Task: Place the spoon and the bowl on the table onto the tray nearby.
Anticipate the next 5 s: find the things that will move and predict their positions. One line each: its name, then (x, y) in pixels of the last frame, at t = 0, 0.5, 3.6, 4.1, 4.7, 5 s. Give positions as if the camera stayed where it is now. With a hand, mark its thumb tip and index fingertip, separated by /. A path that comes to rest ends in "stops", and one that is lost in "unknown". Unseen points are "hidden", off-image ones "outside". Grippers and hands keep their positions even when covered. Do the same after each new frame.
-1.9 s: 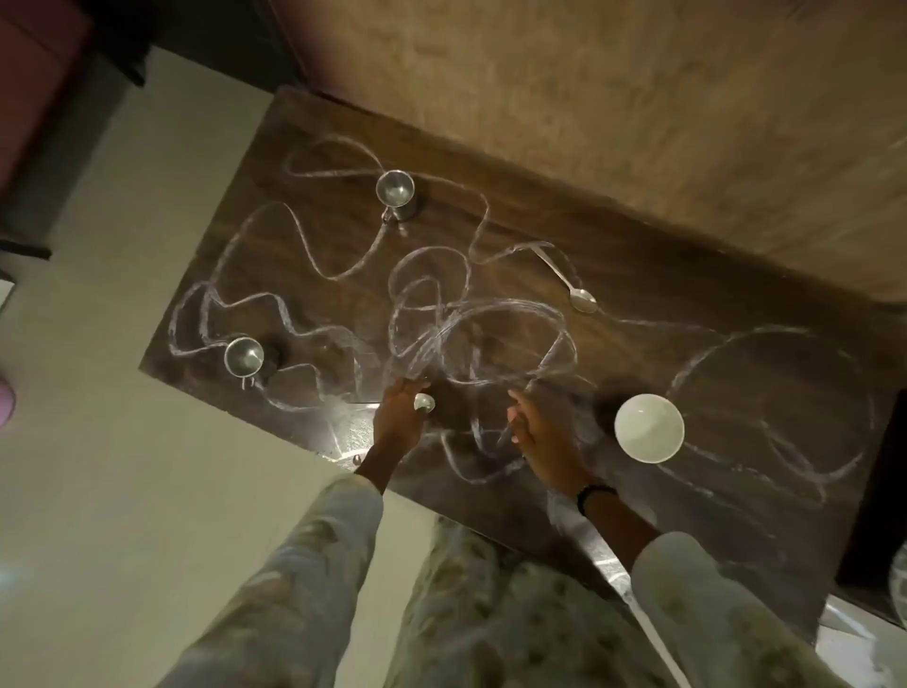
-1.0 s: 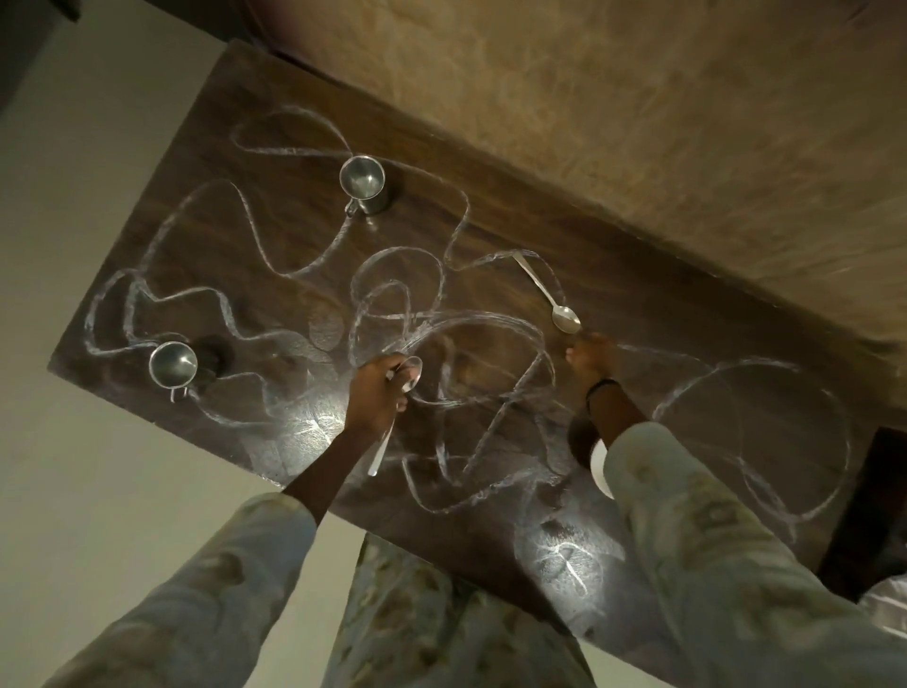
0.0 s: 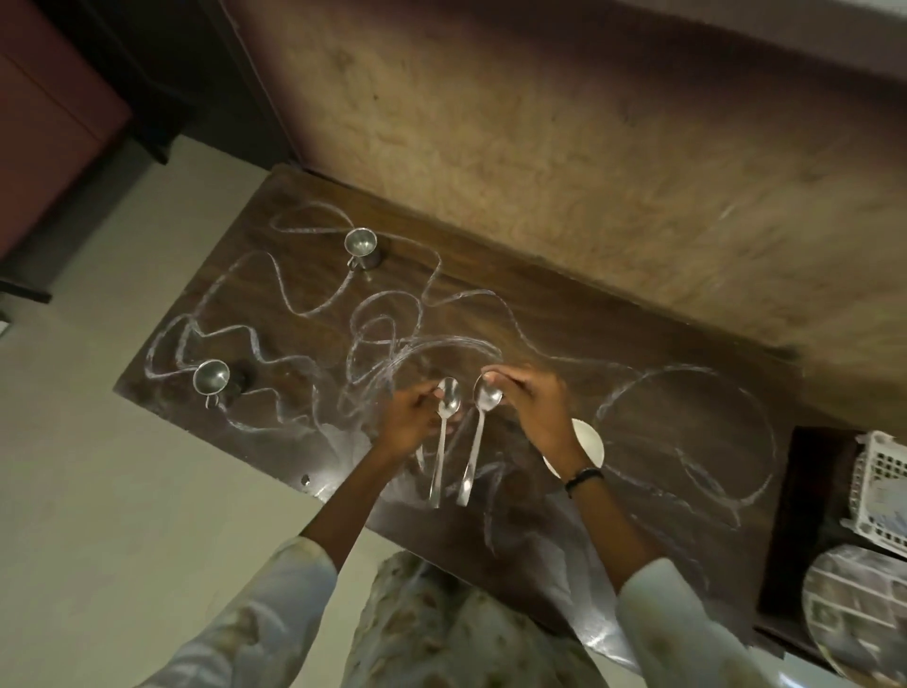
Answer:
steel spoon: (442, 437) (539, 550) (861, 606) stops
steel spoon: (478, 437) (545, 553) (863, 606) stops
left hand: (442, 393)/(452, 386) (542, 484)/(552, 475) (829, 610)/(818, 609) (718, 552)/(749, 563) (519, 493)/(528, 492) (502, 489)/(514, 490)
right hand: (493, 376)/(486, 370) (554, 473)/(546, 458) (885, 626)/(872, 625) (810, 524)/(795, 519) (597, 470)/(595, 476) (592, 470)/(590, 466)

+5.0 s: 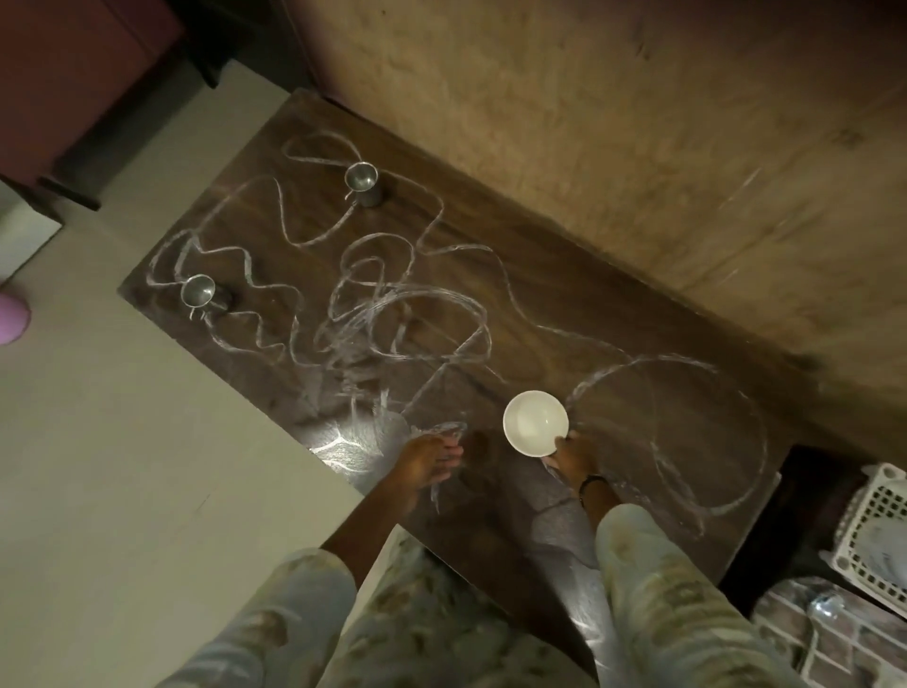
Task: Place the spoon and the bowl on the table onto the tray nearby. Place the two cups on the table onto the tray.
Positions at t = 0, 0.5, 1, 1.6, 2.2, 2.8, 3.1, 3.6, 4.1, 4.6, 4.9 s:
white bowl: (536, 423) (554, 457) (766, 621) outside outside outside stops
small steel cup: (201, 292) (201, 292) (201, 292) (201, 292) (201, 292) (201, 292) (201, 292) (201, 292) (206, 292) (230, 274) (249, 274)
left hand: (444, 444)/(458, 448) (535, 457)/(524, 441) (752, 629)/(729, 591) outside/(769, 635) (804, 672)/(773, 631) (672, 567)/(676, 557) (511, 459)/(523, 455) (232, 332)/(237, 328) (187, 306)/(189, 314) (238, 289)/(235, 287) (252, 288)/(253, 289)
right hand: (552, 447)/(555, 443) (576, 481)/(570, 467) (779, 645)/(780, 609) outside outside (773, 581)/(767, 562) (611, 452)/(603, 444) (382, 299)/(369, 294) (342, 240)/(338, 238) (326, 204)/(337, 201) (331, 205)/(329, 210)

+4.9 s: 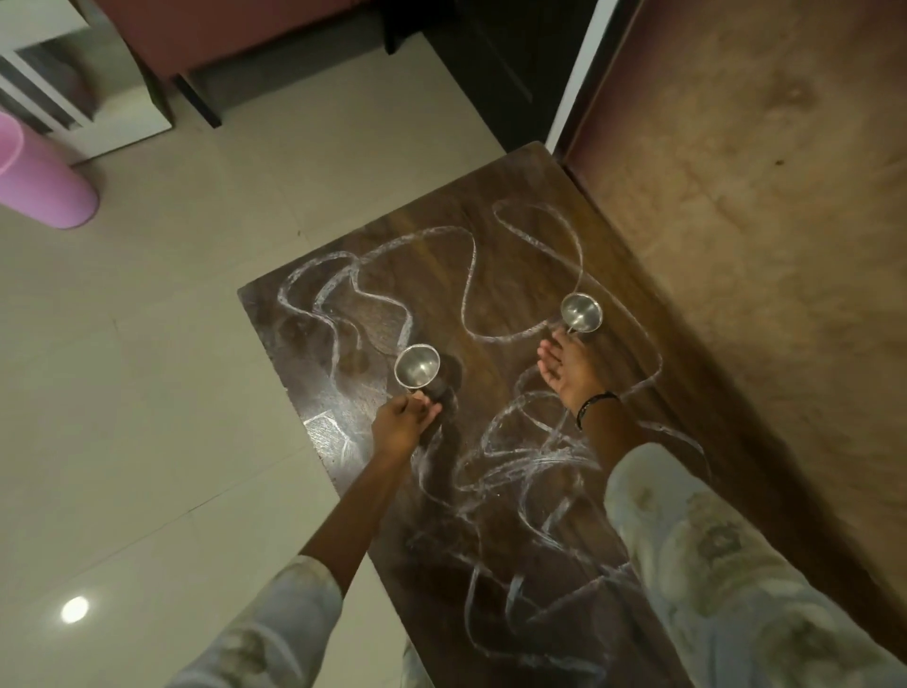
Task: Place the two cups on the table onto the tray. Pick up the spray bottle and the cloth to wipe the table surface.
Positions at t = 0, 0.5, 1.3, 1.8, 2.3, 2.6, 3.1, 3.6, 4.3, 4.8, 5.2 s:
small steel cup: (418, 367) (501, 511) outside outside outside outside outside outside stops
small steel cup: (581, 314) (589, 531) outside outside outside outside outside outside outside stops
left hand: (422, 396)/(429, 406) (512, 559)/(520, 566) outside outside outside outside outside outside outside outside outside
right hand: (555, 331)/(547, 332) (601, 579)/(584, 573) outside outside outside outside outside outside outside outside outside

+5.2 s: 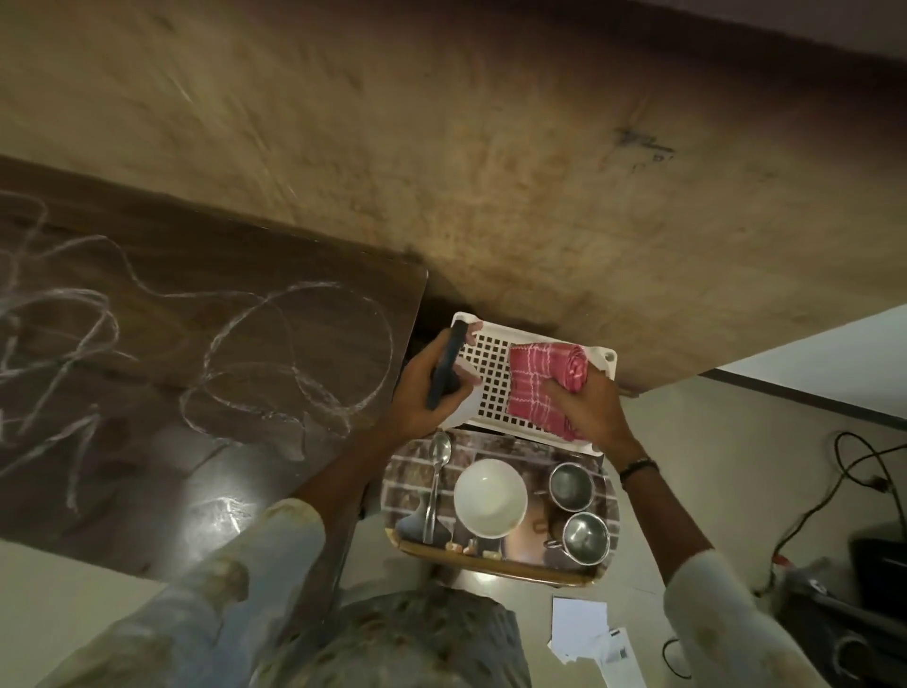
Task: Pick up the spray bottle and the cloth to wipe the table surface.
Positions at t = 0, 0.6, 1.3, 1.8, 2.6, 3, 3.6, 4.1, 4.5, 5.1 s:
white spray bottle with black nozzle: (453, 386) (187, 653) outside outside outside (164, 666) (162, 639) (193, 598) (214, 589) (210, 576)
red checked cloth: (546, 386) (317, 553) (344, 630) (288, 579) (281, 596) (268, 564) (267, 570) (300, 548) (312, 541) (328, 504)
left hand: (462, 384)/(463, 336) (217, 629)/(229, 593) (272, 670)/(273, 656) (255, 653)/(233, 677) (197, 636)/(198, 637) (202, 615)/(202, 613) (211, 589)/(206, 593) (260, 562)/(249, 570) (286, 547)/(273, 558) (269, 524)/(258, 537)
right hand: (540, 381)/(550, 359) (323, 544)/(340, 517) (340, 634)/(367, 608) (290, 593)/(311, 550) (261, 629)/(271, 573) (239, 581)/(252, 537) (235, 599)/(242, 556) (262, 578)/(280, 536) (264, 577)/(291, 540) (304, 516)/(331, 486)

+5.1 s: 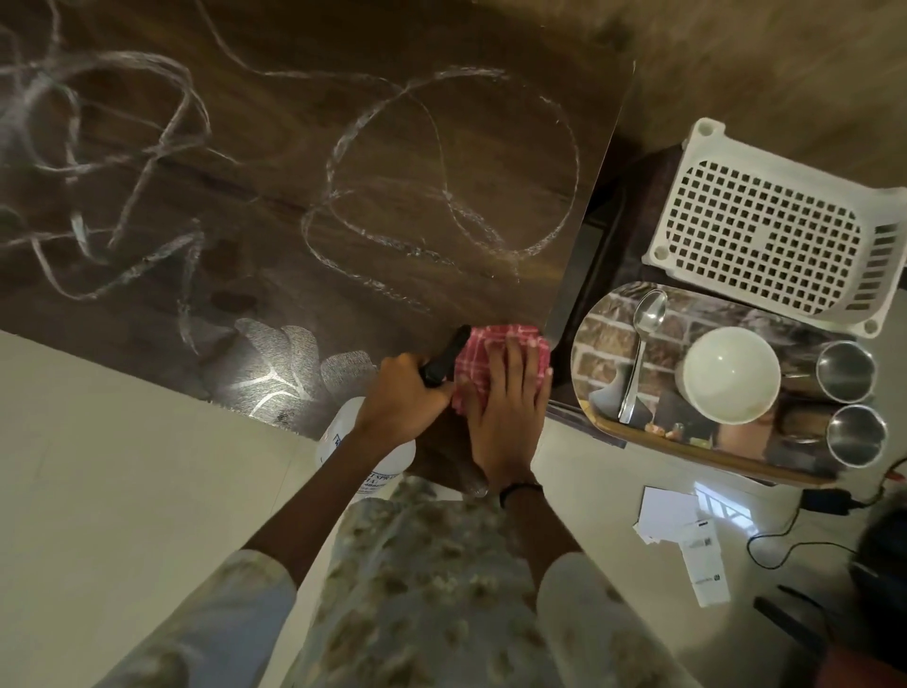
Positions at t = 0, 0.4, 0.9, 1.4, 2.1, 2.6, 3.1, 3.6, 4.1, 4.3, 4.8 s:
white spray bottle with black nozzle: (377, 433) (365, 408) (369, 389) (400, 351) (447, 321) (407, 292) (378, 248) (396, 216) (442, 192) (438, 184) (382, 164)
red checked cloth: (502, 366) (460, 339) (472, 309) (496, 272) (517, 320) (554, 200) (560, 197) (551, 213) (564, 187) (564, 186) (575, 66)
left hand: (447, 380)/(439, 394) (426, 349)/(406, 365) (434, 330)/(428, 341) (474, 295)/(468, 303) (527, 274)/(526, 277) (469, 232)/(466, 241) (450, 194)/(443, 201) (482, 175)/(471, 186) (534, 142)/(527, 150) (523, 137)/(521, 142) (458, 119)/(454, 112)
right hand: (470, 378)/(498, 346) (423, 368)/(443, 324) (435, 328)/(455, 287) (458, 294)/(477, 255) (464, 349)/(476, 311) (507, 212)/(546, 178) (514, 208)/(554, 175) (510, 227)/(541, 191) (519, 197)/(555, 164) (519, 198)/(555, 165) (531, 81)/(566, 38)

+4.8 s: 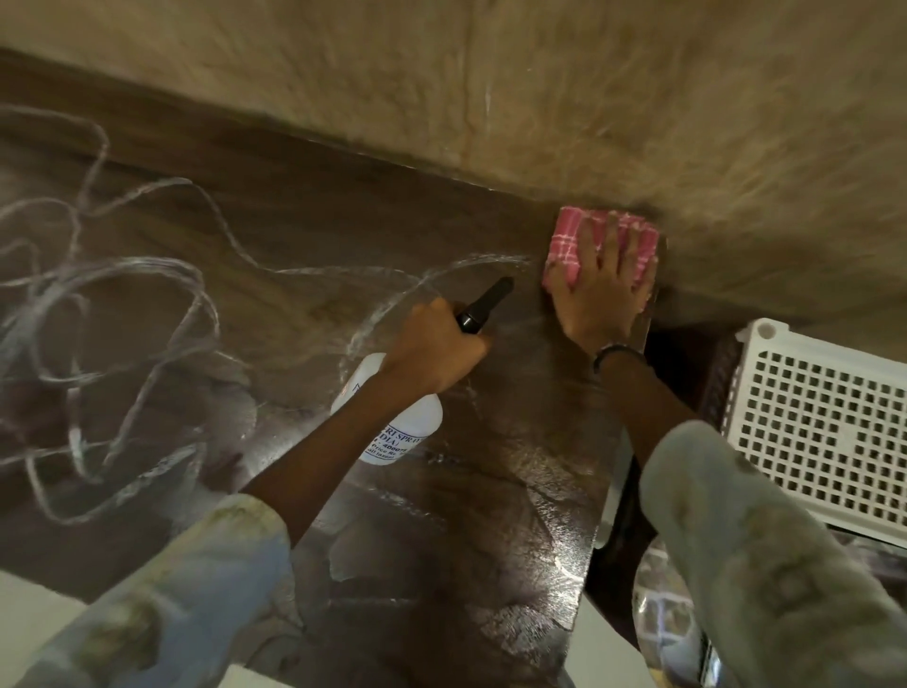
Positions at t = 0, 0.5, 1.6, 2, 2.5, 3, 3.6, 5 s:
white spray bottle with black nozzle: (397, 397) (364, 390) (313, 366) (291, 364) (281, 374) (304, 409) (335, 489) (299, 514)
red checked cloth: (602, 251) (602, 259) (478, 217) (494, 236) (417, 244) (441, 267) (551, 332) (504, 353)
left hand: (480, 337)/(477, 340) (446, 327)/(439, 335) (390, 297)/(384, 298) (367, 295)/(363, 297) (359, 304)/(347, 311) (383, 343)/(374, 347) (429, 441)/(423, 444) (366, 438)/(371, 440)
right hand: (555, 267)/(589, 222) (555, 275)/(590, 235) (438, 237)/(461, 195) (460, 261)/(478, 215) (395, 281)/(398, 236) (409, 302)/(416, 254) (511, 354)/(536, 308) (469, 383)/(484, 333)

